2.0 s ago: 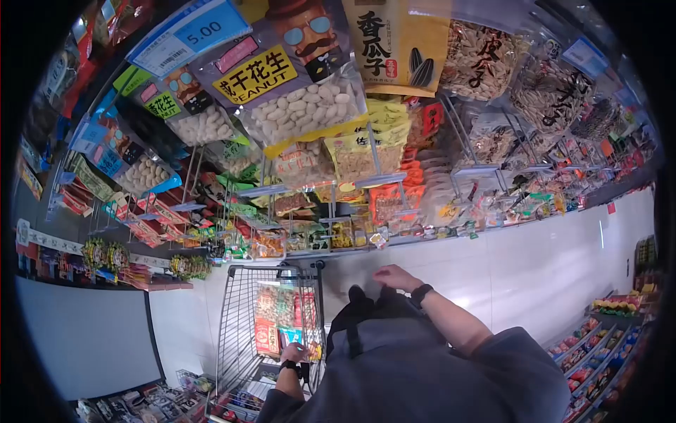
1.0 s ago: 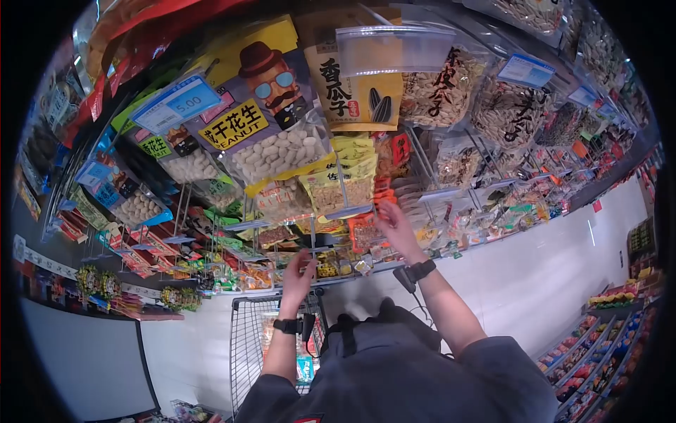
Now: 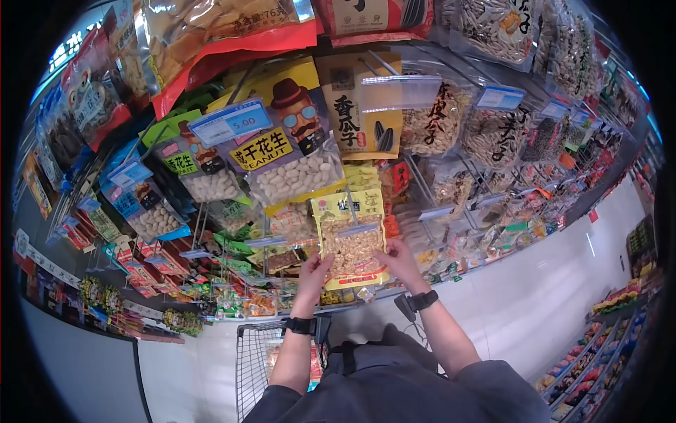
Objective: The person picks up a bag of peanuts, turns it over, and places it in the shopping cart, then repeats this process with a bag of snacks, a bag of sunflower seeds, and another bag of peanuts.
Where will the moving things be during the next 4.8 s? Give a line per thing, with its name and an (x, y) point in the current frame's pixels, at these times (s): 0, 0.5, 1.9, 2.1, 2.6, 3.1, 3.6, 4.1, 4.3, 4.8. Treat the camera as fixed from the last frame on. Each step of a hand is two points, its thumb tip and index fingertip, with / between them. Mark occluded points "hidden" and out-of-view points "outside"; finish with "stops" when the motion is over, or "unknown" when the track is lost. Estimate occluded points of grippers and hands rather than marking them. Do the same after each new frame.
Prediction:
yellow bag of shelled peanuts: (351, 239) (357, 257) (389, 307) (383, 305) (378, 297) (362, 305) (381, 305) (381, 307) (388, 301) (393, 295)
left hand: (330, 260)/(329, 258) (342, 282)/(344, 271) (379, 331)/(374, 314) (370, 329)/(367, 314) (374, 326)/(353, 305) (353, 327)/(356, 308) (363, 334)/(365, 320) (361, 333)/(358, 320) (362, 325)/(349, 306) (384, 335)/(370, 312)
right hand: (375, 256)/(380, 244) (383, 272)/(387, 259) (413, 315)/(397, 303) (409, 314)/(393, 302) (397, 316)/(387, 305) (387, 332)/(377, 318) (407, 315)/(397, 306) (406, 321)/(396, 310) (408, 320)/(399, 306) (408, 317)/(401, 303)

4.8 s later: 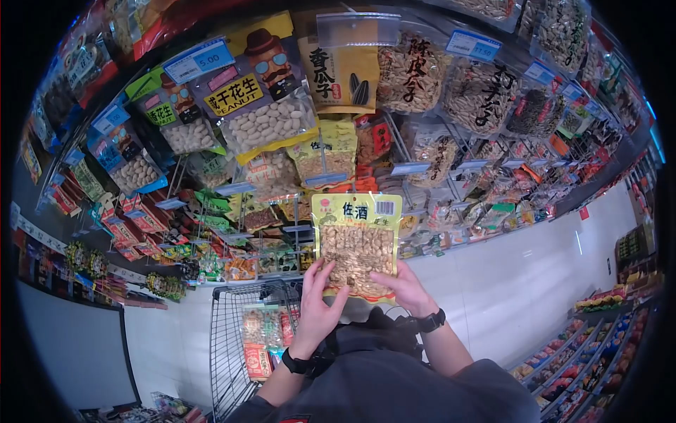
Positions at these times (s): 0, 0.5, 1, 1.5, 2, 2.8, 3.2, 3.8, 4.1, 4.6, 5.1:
yellow bag of shelled peanuts: (357, 246) (327, 267) (337, 268) (346, 259) (342, 256) (345, 256) (347, 262) (360, 249) (375, 251) (369, 278) (286, 298)
left hand: (347, 290)/(333, 264) (343, 294)/(334, 269) (317, 286)/(323, 274) (322, 276)/(320, 264) (319, 272)/(313, 258) (315, 270)/(308, 258) (310, 270)/(311, 260) (298, 262)/(322, 263) (314, 264)/(338, 265) (319, 290)/(338, 282) (247, 348)/(266, 318)
right hand: (374, 274)/(368, 258) (359, 299)/(349, 263) (376, 265)/(372, 246) (378, 268)/(371, 255) (376, 266)/(371, 252) (378, 263)/(374, 248) (379, 259)/(376, 244) (408, 247)/(394, 252) (419, 250)/(406, 252) (406, 266)/(393, 262) (330, 292)/(327, 279)

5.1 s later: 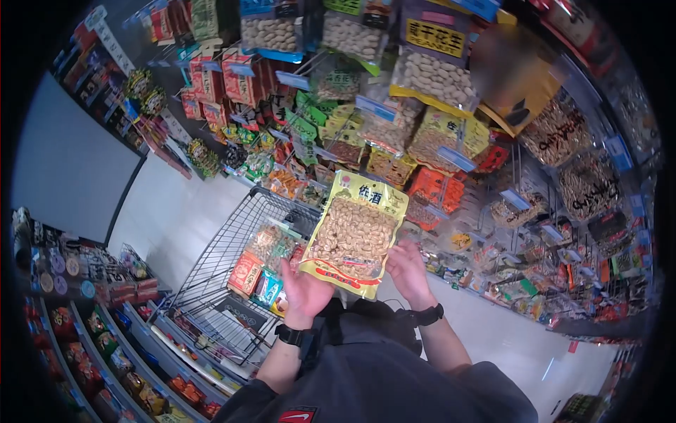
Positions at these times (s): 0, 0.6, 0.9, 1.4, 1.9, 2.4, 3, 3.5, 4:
yellow bag of shelled peanuts: (355, 234) (299, 256) (287, 267) (277, 288) (297, 296) (297, 300) stops
left hand: (285, 257)/(322, 241) (240, 287)/(242, 272) (238, 296)/(237, 285) (241, 302)/(240, 304) (273, 298)/(266, 310) (276, 293)/(274, 300) (282, 294)/(273, 300) (259, 296)/(260, 297) (297, 307)/(297, 301)
right hand: (394, 254)/(397, 241) (292, 231)/(291, 223) (253, 249)/(251, 244) (259, 269)/(259, 266) (272, 278)/(275, 272) (288, 282)/(292, 273) (291, 281)/(296, 280) (280, 260)/(286, 260) (322, 274)/(325, 271)

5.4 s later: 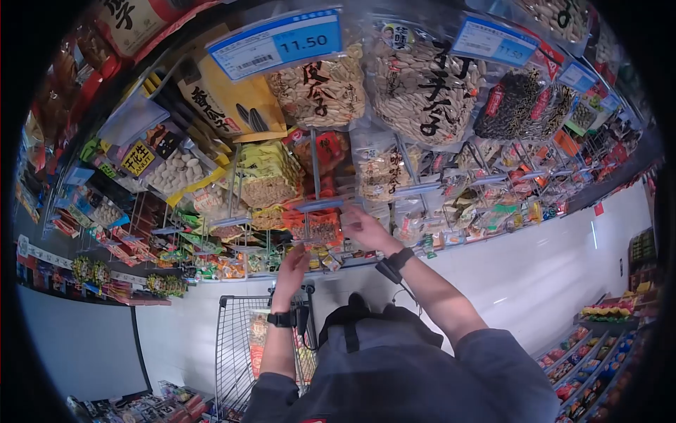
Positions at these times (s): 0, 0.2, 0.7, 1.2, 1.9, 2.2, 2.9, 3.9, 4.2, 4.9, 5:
red and yellow bag of cat-ear crisps: (323, 154) (323, 154) (317, 154) (323, 153) (321, 176) (325, 205) (346, 274) (332, 314) (336, 313) (322, 317) (324, 316)
left hand: (308, 256)/(304, 245) (315, 205)/(308, 191) (320, 175)/(302, 163) (318, 166)/(304, 159) (312, 200)/(299, 195) (308, 221)/(303, 215) (345, 296)/(338, 280) (327, 342)/(321, 317) (329, 341)/(321, 314) (324, 338)/(323, 314) (318, 339)/(325, 316)
right hand: (347, 225)/(347, 210) (323, 199)/(324, 177) (327, 156)/(343, 132) (333, 151)/(349, 131) (336, 194)/(347, 175) (341, 221)/(351, 198) (391, 294)/(392, 274) (351, 343)/(354, 312) (355, 341)/(360, 311) (342, 362)/(342, 332) (349, 348)/(349, 321)

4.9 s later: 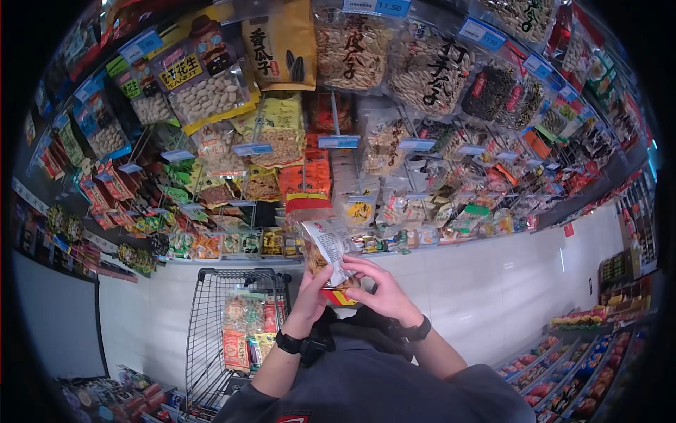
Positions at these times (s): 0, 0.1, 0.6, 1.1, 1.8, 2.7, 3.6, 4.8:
red and yellow bag of cat-ear crisps: (325, 251) (326, 251) (349, 239) (369, 221) (345, 236) (348, 232) (325, 251) (344, 267)
left hand: (329, 268)/(325, 251) (323, 268)/(327, 252) (321, 263)/(319, 242) (314, 271)/(317, 268) (309, 281)/(309, 274) (337, 292)/(317, 265) (325, 274)/(310, 252) (333, 284)/(327, 254)
right hand: (348, 291)/(349, 259) (353, 280)/(355, 251) (368, 263)/(365, 246) (381, 247)/(385, 232) (366, 259)/(365, 242) (362, 265)/(368, 246) (368, 262)/(386, 233) (369, 280)/(371, 254)

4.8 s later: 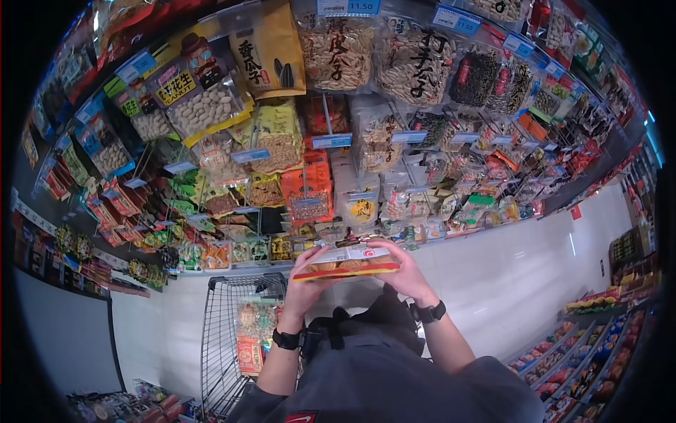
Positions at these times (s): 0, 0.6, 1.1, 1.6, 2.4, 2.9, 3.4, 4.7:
red and yellow bag of cat-ear crisps: (345, 261) (339, 249) (349, 268) (347, 253) (340, 210) (326, 251) (285, 361) (249, 370)
left hand: (336, 279)/(328, 250) (323, 269)/(306, 251) (308, 261)/(317, 249) (301, 255)/(323, 252) (344, 233)/(328, 227) (338, 279)/(319, 276) (302, 399)/(287, 388) (254, 389)/(255, 389)
right hand: (371, 272)/(371, 247) (372, 266)/(374, 237) (382, 250)/(376, 237) (388, 243)/(375, 249) (374, 215)/(362, 191) (357, 250)/(332, 245) (313, 359)/(297, 351) (241, 345)/(241, 347)

